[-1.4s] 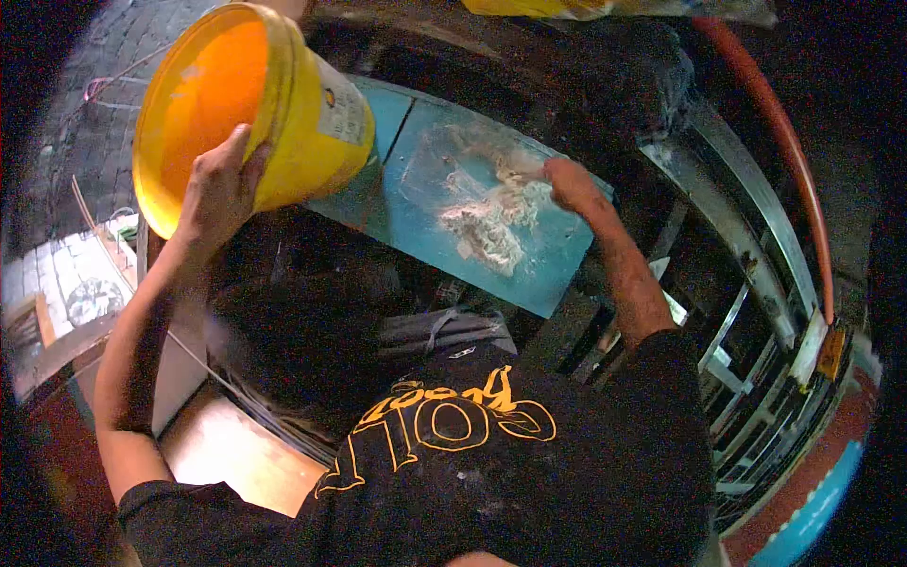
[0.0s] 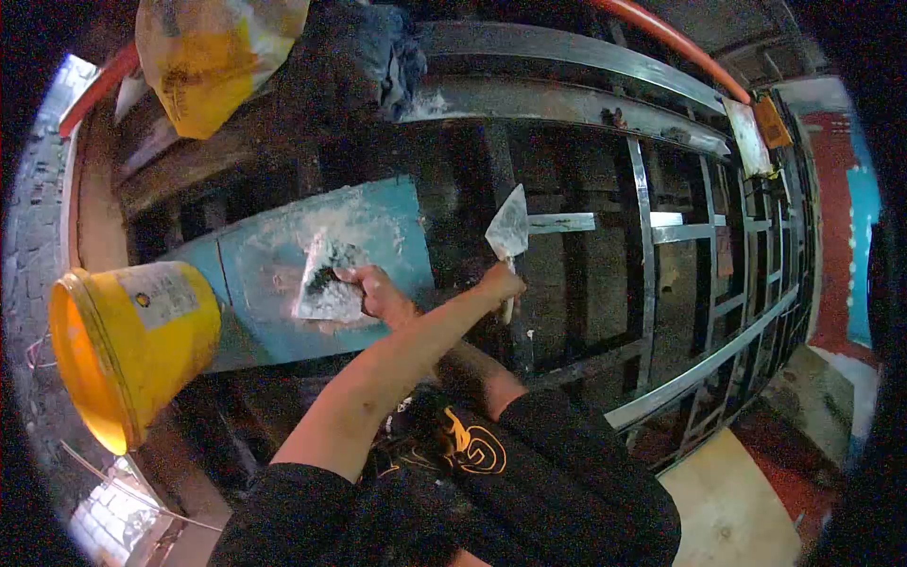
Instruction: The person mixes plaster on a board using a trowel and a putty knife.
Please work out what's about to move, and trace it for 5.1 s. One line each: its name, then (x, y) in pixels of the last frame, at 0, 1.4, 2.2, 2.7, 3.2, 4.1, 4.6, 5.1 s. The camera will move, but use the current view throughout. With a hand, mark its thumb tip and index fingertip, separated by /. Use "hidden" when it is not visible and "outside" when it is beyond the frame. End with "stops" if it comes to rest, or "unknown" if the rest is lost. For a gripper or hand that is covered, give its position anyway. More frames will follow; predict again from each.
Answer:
pointed trowel: (507, 235) (278, 353) (256, 380) (207, 382) (258, 324) (285, 330) (266, 339) (284, 330)
rectangular metal putty knife: (327, 286) (305, 324) (297, 300) (319, 281) (325, 295) (354, 279) (363, 296) (374, 304)
left hand: (528, 287)/(519, 285) (298, 376)/(300, 363) (272, 418)/(275, 404) (239, 436)/(240, 418) (292, 384)/(283, 352) (331, 410)/(316, 371) (313, 412)/(301, 382) (330, 407)/(321, 374)
right hand: (337, 271)/(328, 271) (314, 325)/(290, 317) (310, 297)/(298, 301) (336, 284)/(324, 281) (315, 279)/(295, 285) (319, 241)/(317, 261) (351, 250)/(315, 307) (356, 280)/(351, 300)

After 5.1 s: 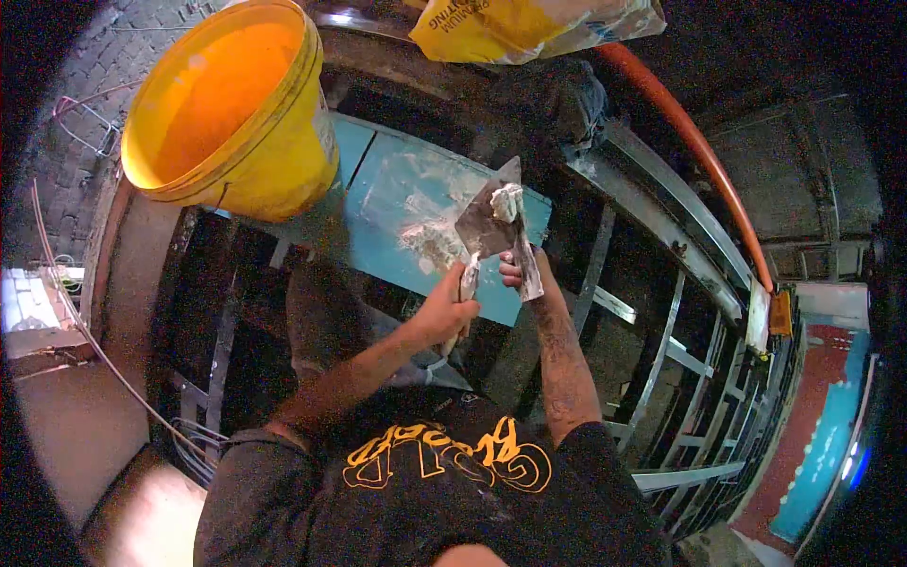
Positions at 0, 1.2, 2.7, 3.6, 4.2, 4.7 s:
pointed trowel: (489, 224) (471, 255) (494, 244) (484, 243) (509, 240) (508, 253)
rectangular metal putty knife: (527, 262) (532, 241) (531, 250) (521, 250) (565, 319) (542, 318)
left hand: (476, 307)/(477, 279) (464, 315)/(465, 301) (476, 339)/(477, 317) (473, 337)/(470, 310) (482, 343)/(484, 306) (482, 356)/(482, 317)
right hand: (526, 238)/(512, 250) (524, 269)/(513, 252) (527, 283)/(528, 261) (533, 269)/(527, 249) (556, 269)/(528, 285) (529, 275)/(510, 292)

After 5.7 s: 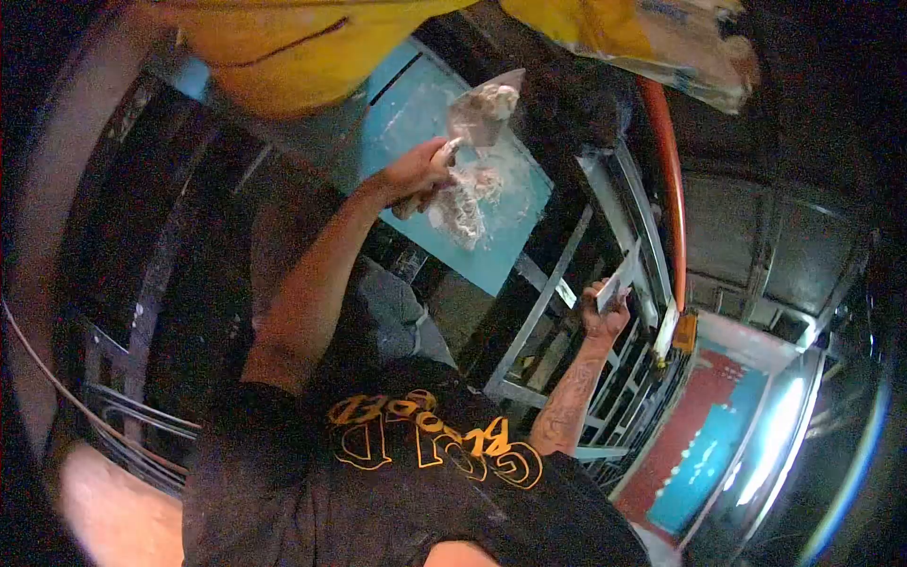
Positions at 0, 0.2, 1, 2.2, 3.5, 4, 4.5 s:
pointed trowel: (479, 118) (461, 102) (460, 92) (444, 91) (451, 98) stops
rectangular metal putty knife: (616, 279) (565, 239) (523, 245) (534, 177) (510, 170) (531, 176) (516, 228)
left hand: (456, 180)/(458, 154) (445, 167)/(445, 134) (453, 156)/(443, 144) (443, 157)/(431, 140) (439, 171)/(430, 143) (440, 175)/(433, 147) (450, 172)/(437, 144)
right hand: (620, 294)/(616, 278) (575, 244)/(583, 230) (527, 255)/(523, 246) (538, 188)/(534, 178) (536, 187)/(523, 171) (553, 191)/(541, 173) (511, 242)/(512, 236)

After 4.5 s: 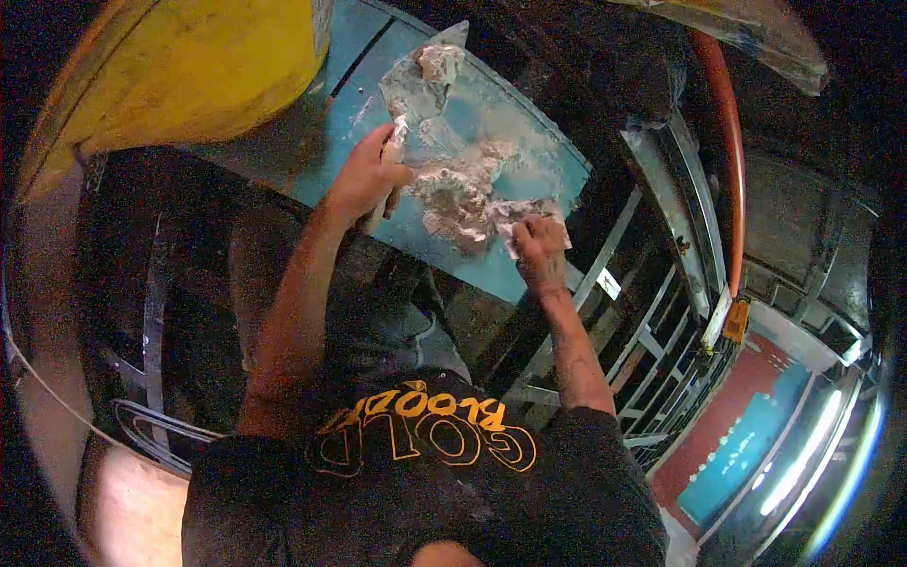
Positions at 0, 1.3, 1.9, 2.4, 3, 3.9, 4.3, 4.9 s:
rectangular metal putty knife: (529, 224) (529, 161) (567, 173) (578, 196) (547, 260) (517, 238) (512, 254) (545, 197)
right hand: (524, 240)/(523, 235) (550, 182)/(535, 166) (578, 183)/(580, 165) (594, 208)/(593, 191) (552, 271)/(548, 260) (511, 248)/(533, 239) (511, 255)/(527, 245) (542, 205)/(566, 192)

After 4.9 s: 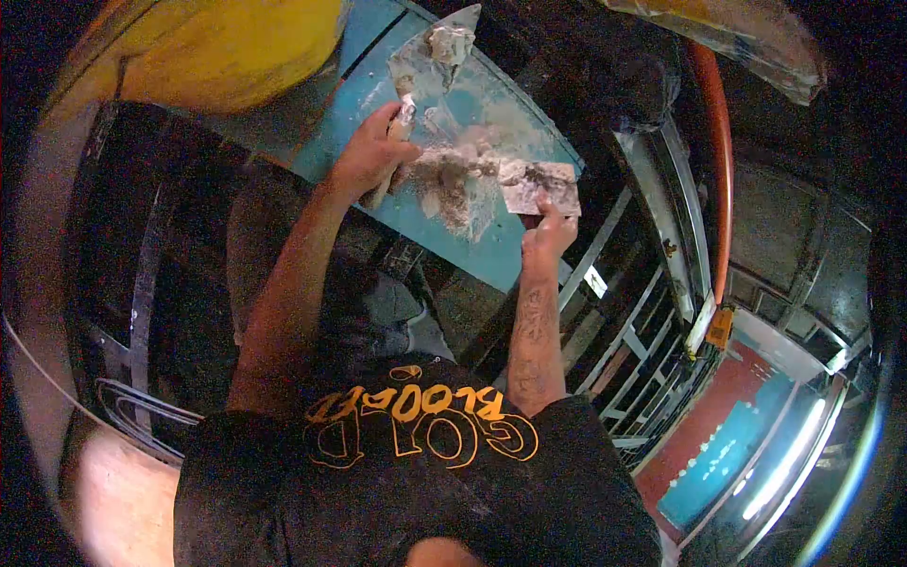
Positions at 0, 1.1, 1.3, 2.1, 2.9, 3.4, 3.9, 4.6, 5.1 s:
rectangular metal putty knife: (541, 189) (505, 171) (521, 169) (510, 164) (503, 117) (544, 151) (526, 177) (528, 160) (540, 154)
right hand: (538, 196)/(561, 185) (527, 183)/(510, 165) (545, 190)/(525, 169) (533, 172)/(513, 156) (529, 128)/(508, 120) (570, 167)/(549, 148) (544, 198)/(538, 177) (540, 171)/(535, 159) (552, 162)/(556, 139)

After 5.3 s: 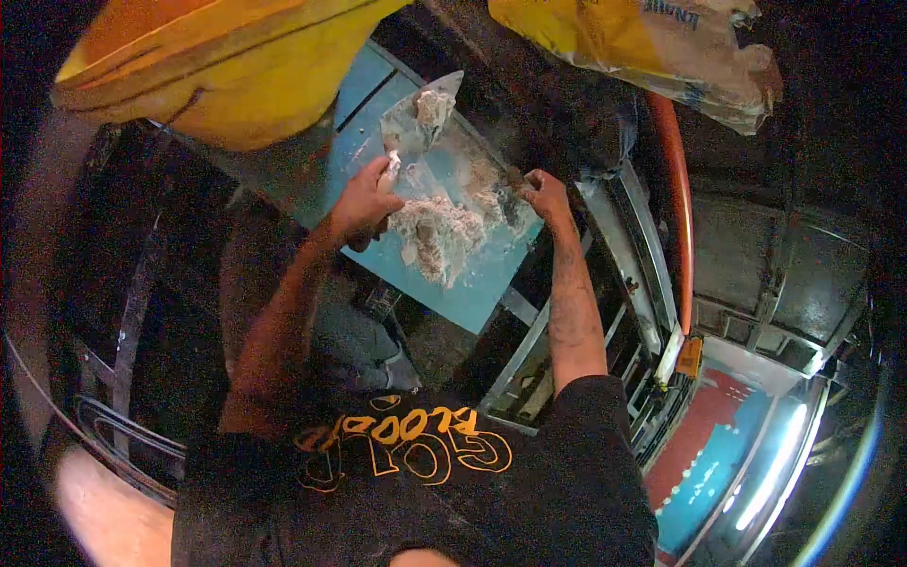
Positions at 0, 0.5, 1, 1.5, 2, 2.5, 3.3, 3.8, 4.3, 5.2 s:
pointed trowel: (417, 122) (417, 119) (384, 128) (374, 133) (384, 104) (386, 104) (371, 115) (405, 141) (394, 125) (414, 116)
rectangular metal putty knife: (513, 196) (495, 198) stops
left hand: (402, 204)/(398, 169) (396, 202)/(398, 170) (373, 199)/(379, 166) (352, 198)/(364, 162) (353, 185)/(355, 150) (378, 185)/(374, 163) (359, 189)/(360, 135) (364, 207)/(381, 171) (358, 201)/(366, 161) (391, 188)/(386, 157)

